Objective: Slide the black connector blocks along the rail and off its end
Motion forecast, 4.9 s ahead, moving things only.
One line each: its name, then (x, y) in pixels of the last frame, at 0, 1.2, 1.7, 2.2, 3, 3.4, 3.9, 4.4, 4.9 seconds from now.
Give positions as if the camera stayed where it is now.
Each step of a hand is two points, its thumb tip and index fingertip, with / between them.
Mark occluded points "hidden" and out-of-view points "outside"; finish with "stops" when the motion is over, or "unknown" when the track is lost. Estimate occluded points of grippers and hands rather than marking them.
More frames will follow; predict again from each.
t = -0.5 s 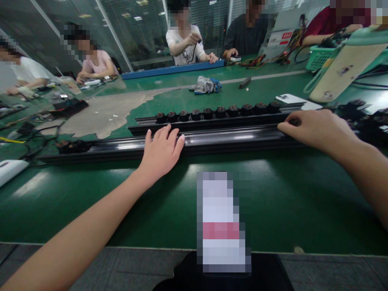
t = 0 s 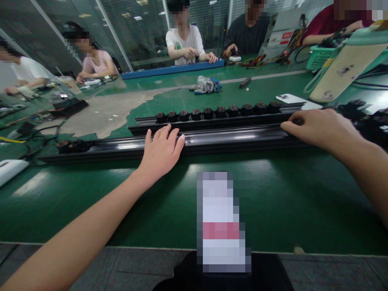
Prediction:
black connector block: (298, 121) (304, 121) (304, 121) (305, 121) (307, 121) (315, 120) (316, 120) stops
right hand: (281, 124)/(289, 124) (285, 123)/(294, 124) (286, 124)/(295, 125) (288, 125)/(295, 125) (288, 125)/(296, 125) (296, 125)/(303, 125) stops

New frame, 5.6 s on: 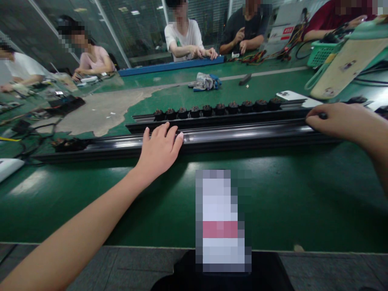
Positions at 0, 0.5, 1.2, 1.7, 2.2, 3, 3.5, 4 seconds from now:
black connector block: (323, 116) (327, 115) (328, 115) (328, 115) (331, 114) (334, 114) (338, 114) hidden
right hand: (305, 119)/(308, 121) (308, 119)/(311, 118) (308, 119)/(314, 118) (309, 119)/(316, 120) (313, 118)/(318, 120) (315, 120)/(321, 120) (317, 118)/(324, 120) unknown

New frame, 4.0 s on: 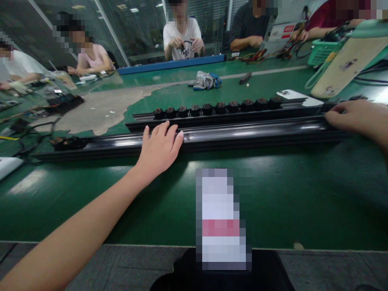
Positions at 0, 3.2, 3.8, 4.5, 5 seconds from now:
black connector block: hidden (344, 112) (347, 112) (352, 112) (353, 112)

